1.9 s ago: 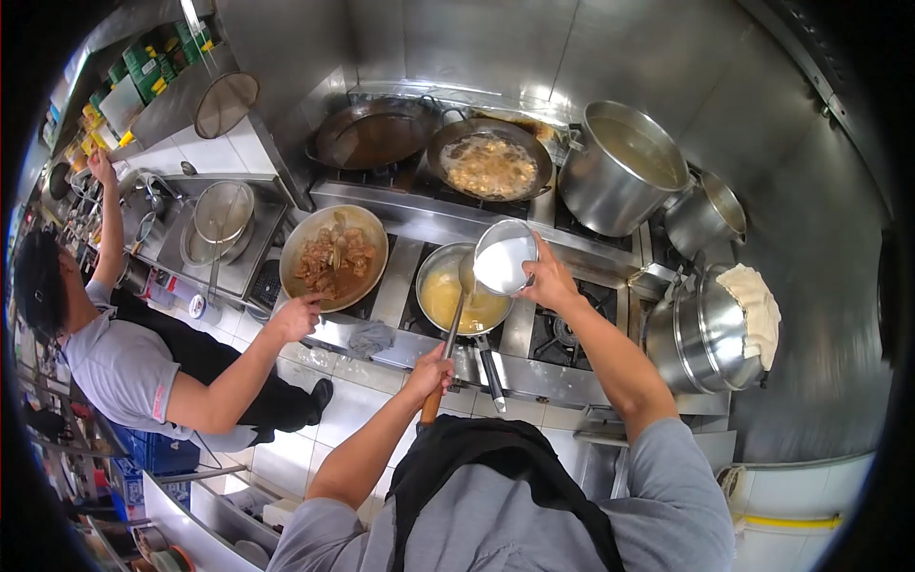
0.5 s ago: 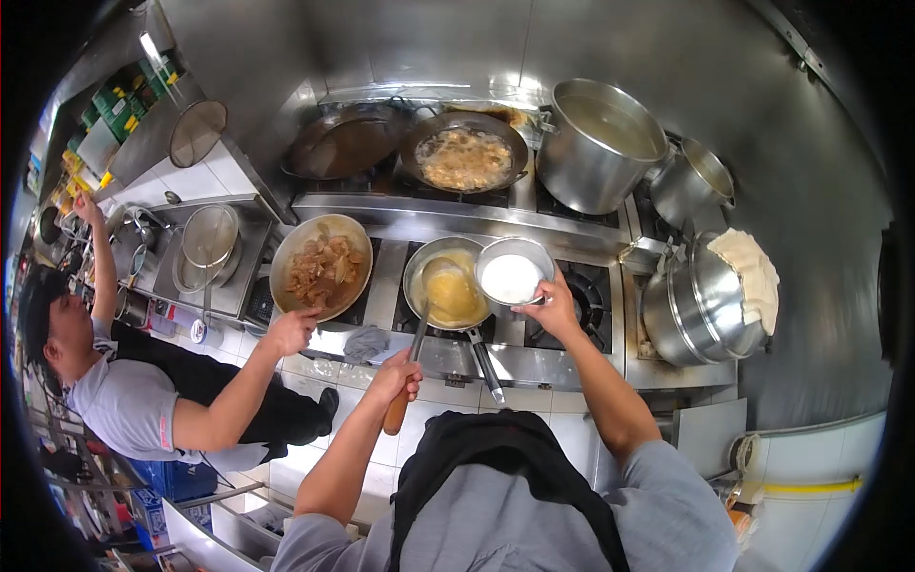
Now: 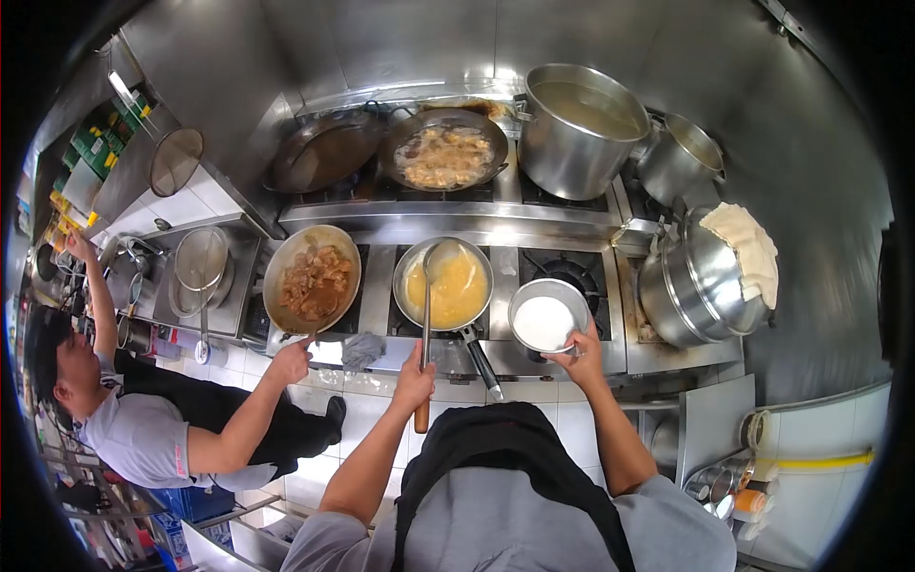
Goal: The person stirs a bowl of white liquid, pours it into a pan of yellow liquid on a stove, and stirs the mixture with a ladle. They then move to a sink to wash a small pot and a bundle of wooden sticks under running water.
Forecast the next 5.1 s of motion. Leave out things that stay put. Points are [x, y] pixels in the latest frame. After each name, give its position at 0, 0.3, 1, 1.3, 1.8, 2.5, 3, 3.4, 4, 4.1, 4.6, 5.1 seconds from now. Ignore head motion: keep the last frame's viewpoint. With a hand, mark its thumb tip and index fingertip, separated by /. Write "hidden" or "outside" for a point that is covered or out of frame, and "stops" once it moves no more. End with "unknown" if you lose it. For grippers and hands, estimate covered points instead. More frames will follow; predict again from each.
metal ladle with wooden handle: [426, 329] [439, 345] [403, 342] [432, 331] [398, 355] [418, 323] [438, 328] [399, 341] stops
small steel pot of white liquid: [549, 316] [547, 307] [502, 263] [491, 248] [482, 247] [541, 281] [574, 319] [564, 315] [542, 310] [541, 313] [542, 320] [539, 326]
left hand: [435, 367]/[421, 341] [435, 379]/[432, 362] [412, 373]/[400, 349] [437, 361]/[434, 345] [399, 393]/[392, 367] [425, 355]/[414, 329] [436, 356]/[440, 345] [404, 385]/[394, 359] [404, 382]/[391, 347] [401, 381]/[388, 349] [402, 384]/[400, 365] [408, 382]/[397, 358]
right hand: [549, 356]/[573, 350] [546, 346]/[571, 340] [516, 300]/[526, 283] [504, 285]/[523, 270] [499, 283]/[510, 262] [542, 321]/[567, 313] [573, 359]/[598, 355] [564, 356]/[588, 350] [544, 351]/[570, 344] [544, 355]/[569, 347] [542, 363]/[565, 353] [541, 368]/[566, 359]

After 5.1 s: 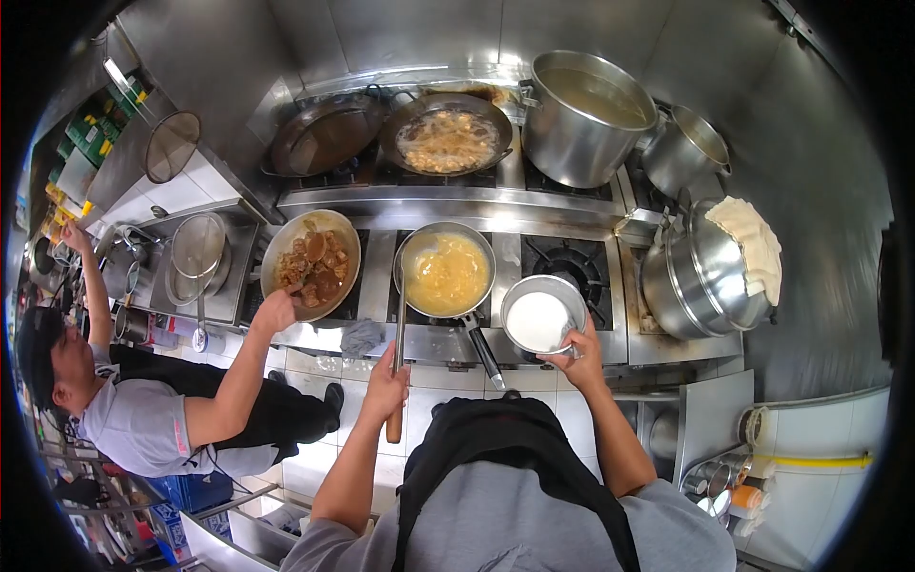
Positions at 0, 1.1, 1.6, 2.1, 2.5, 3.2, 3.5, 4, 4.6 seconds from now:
metal ladle with wooden handle: [400, 332] [390, 320] [433, 320] [388, 323] [414, 341] [409, 330] [437, 328] [435, 313] [400, 345]
small steel pot of white liquid: [543, 315] [549, 318] [534, 311] [516, 265] [492, 240] [482, 237] [502, 238] [618, 323] [709, 425]
left hand: [409, 371]/[398, 346] [394, 361]/[382, 328] [418, 372]/[421, 336] [370, 373]/[373, 343] [416, 367]/[409, 352] [412, 362]/[407, 340] [419, 357]/[423, 349] [438, 343]/[426, 319] [409, 388]/[397, 357]
right hand: [544, 357]/[570, 349] [547, 361]/[572, 355] [534, 355]/[559, 346] [521, 307]/[544, 293] [504, 279]/[515, 261] [495, 271]/[502, 253] [501, 276]/[521, 260] [603, 355]/[622, 363] [705, 420]/[707, 434]

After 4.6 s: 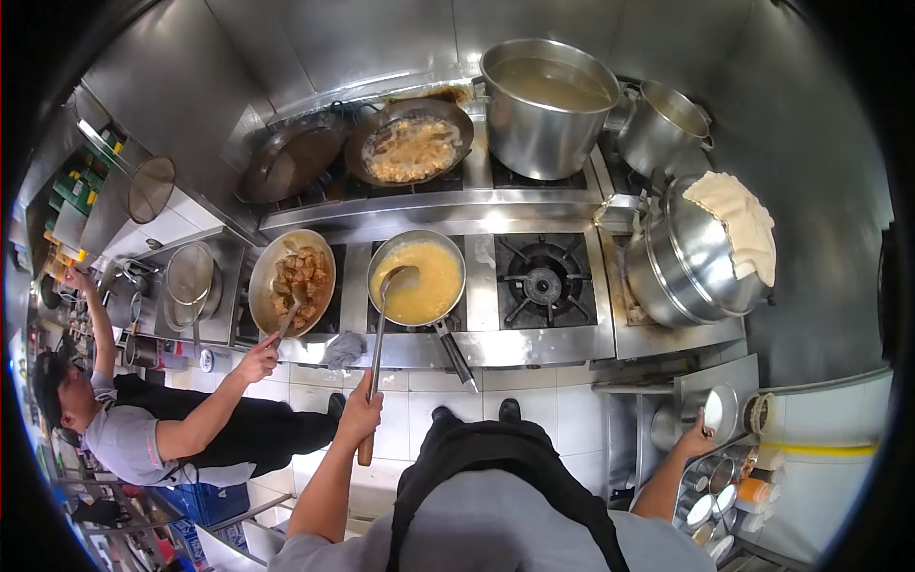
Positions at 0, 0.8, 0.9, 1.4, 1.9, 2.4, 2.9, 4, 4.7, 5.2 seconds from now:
metal ladle with wooden handle: [377, 355] [400, 332] [394, 344] [397, 337] [397, 337] [397, 337] [397, 337] [363, 344] [357, 352] [367, 345]
translucent plastic squeeze bottle: hidden hidden hidden hidden hidden hidden [265, 549] [446, 245] [428, 255] [430, 248]
left hand: [380, 398]/[369, 368] [377, 381]/[366, 363] [357, 401]/[345, 382] outside unknown
right hand: [702, 413]/[705, 427] [716, 414]/[735, 432] [714, 419]/[725, 433] [433, 454]/[435, 448] [383, 492]/[384, 487] [388, 486]/[387, 482] [299, 556]/[258, 522] [468, 251]/[457, 229] [443, 250]/[440, 236] [446, 245]/[443, 232]

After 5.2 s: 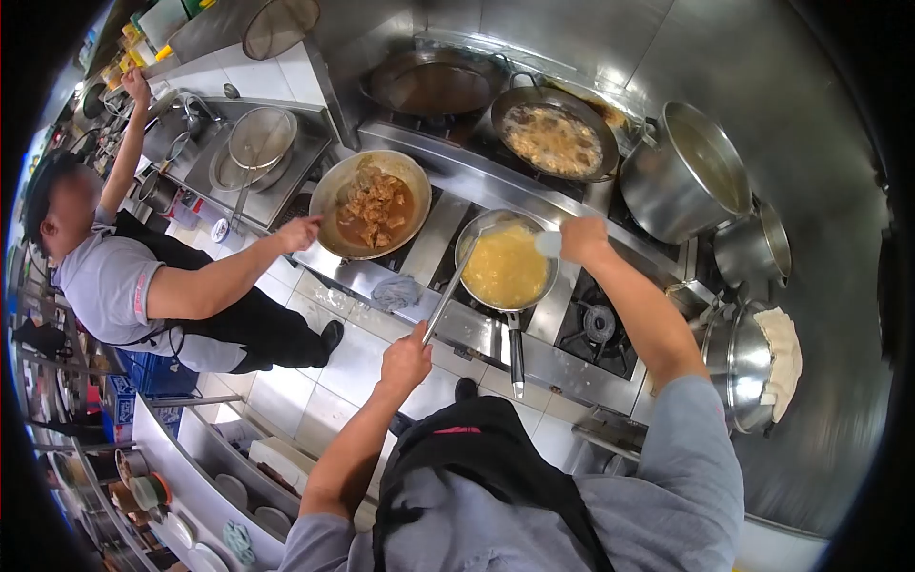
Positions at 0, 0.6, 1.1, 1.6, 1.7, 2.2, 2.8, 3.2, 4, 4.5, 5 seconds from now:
metal ladle with wooden handle: [442, 303] [464, 316] stops
translucent plastic squeeze bottle: [550, 245] [527, 282] [258, 469] [212, 558] [214, 557] [217, 560] hidden hidden hidden hidden hidden
small flour-dusted steel bowl: outside outside outside outside outside outside [262, 540] [345, 428] [536, 268] [565, 178] [588, 206]
white flour-coated food piece: hidden hidden hidden hidden hidden hidden hidden hidden [544, 254] [571, 146] [527, 119]
left hand: [431, 351]/[424, 326] [440, 357]/[436, 333] [256, 492]/[223, 472] [206, 552]/[203, 566] [208, 551]/[207, 567] outside [247, 539]/[246, 536] [314, 401]/[321, 386] [539, 267]/[537, 249] [567, 151]/[557, 145] [536, 110]/[524, 105]
right hand: [570, 251]/[571, 237] [514, 317]/[523, 284] [294, 484]/[262, 445] [285, 509]/[268, 491] [282, 506]/[266, 488] [278, 521]/[264, 509] [283, 498]/[278, 483] [374, 434]/[377, 428] [545, 295]/[553, 302] [572, 198]/[574, 195] [593, 228]/[594, 224]

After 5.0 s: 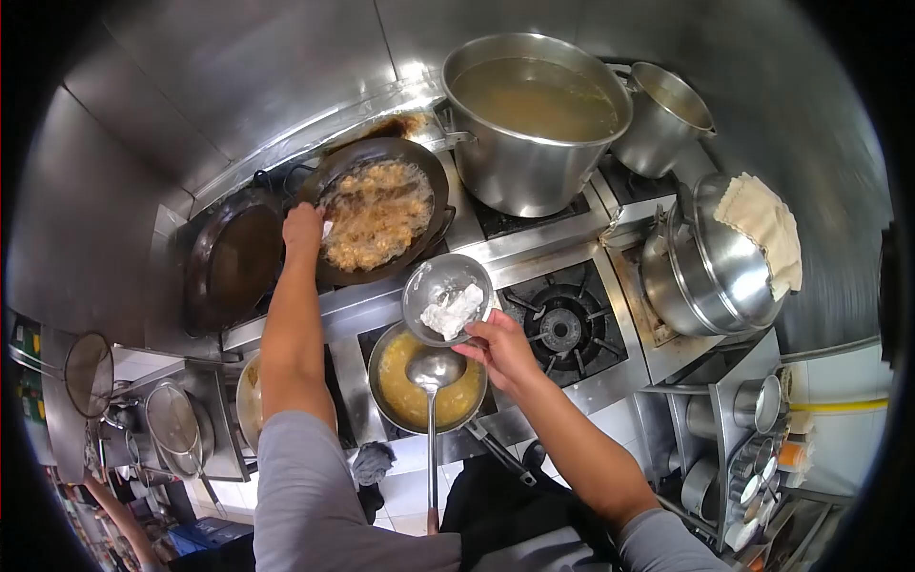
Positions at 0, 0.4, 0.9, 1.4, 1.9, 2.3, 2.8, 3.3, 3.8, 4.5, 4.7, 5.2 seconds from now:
small flour-dusted steel bowl: [448, 299] [435, 301] [417, 297] [480, 312] [448, 346] [465, 325] [593, 402] [562, 439] outside outside outside outside
white flour-coated food piece: hidden [436, 322] [389, 284] [336, 208] hidden hidden hidden hidden hidden hidden hidden hidden
white flour-coated food piece: hidden [456, 305] [433, 306] [495, 318] [465, 347] [364, 234] [337, 200] hidden hidden hidden hidden hidden
left hand: [325, 213]/[311, 217] [435, 338]/[417, 320] [382, 298]/[387, 277] [325, 200]/[329, 188] [460, 378]/[438, 359] [360, 267]/[344, 249] [326, 195]/[324, 194] [312, 242]/[323, 198] outside outside outside outside
right hand: [469, 326]/[468, 318] [458, 336]/[465, 335] [441, 327]/[445, 323] [500, 344]/[498, 332] [469, 381]/[471, 378] [490, 358]/[491, 351] [605, 432]/[603, 420] [587, 469]/[583, 454] outside outside [438, 550]/[443, 541] [410, 545]/[414, 540]

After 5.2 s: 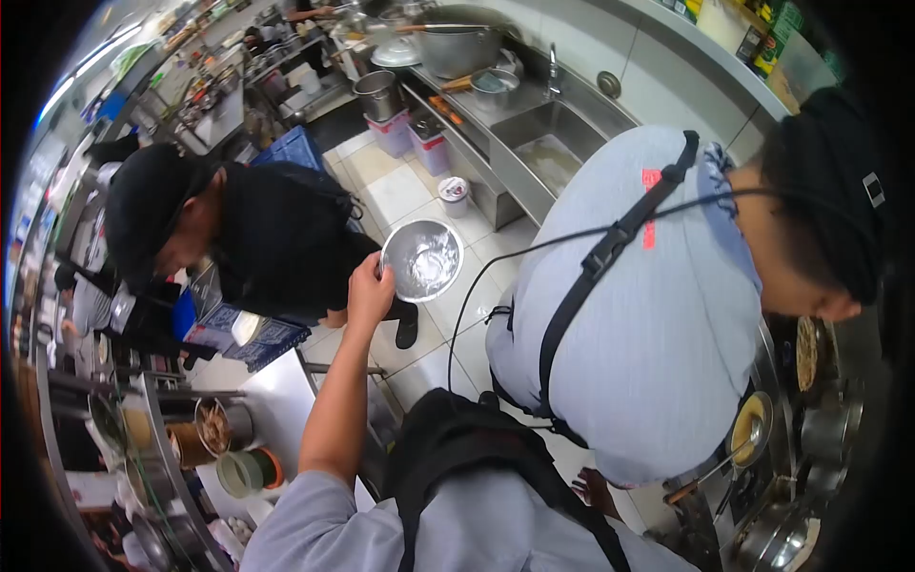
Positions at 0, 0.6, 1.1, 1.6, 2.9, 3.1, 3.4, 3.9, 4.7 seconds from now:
small flour-dusted steel bowl: [422, 260] [512, 168] [532, 136] [529, 182] hidden hidden [553, 114] stops
left hand: [390, 268]/[388, 255] [491, 163]/[491, 159] [523, 126]/[521, 125] [513, 175]/[515, 175] [547, 101]/[553, 101] [552, 108]/[557, 111] [548, 124]/[552, 127] [544, 107]/[553, 108] [561, 105]/[566, 111]
right hand: [594, 475]/[586, 471] [514, 488]/[510, 488] [612, 243]/[614, 249] [499, 306]/[494, 310] [553, 99]/[563, 103] [546, 105]/[554, 112] [559, 105]/[561, 113] [546, 102]/[553, 106] [559, 106]/[557, 111]

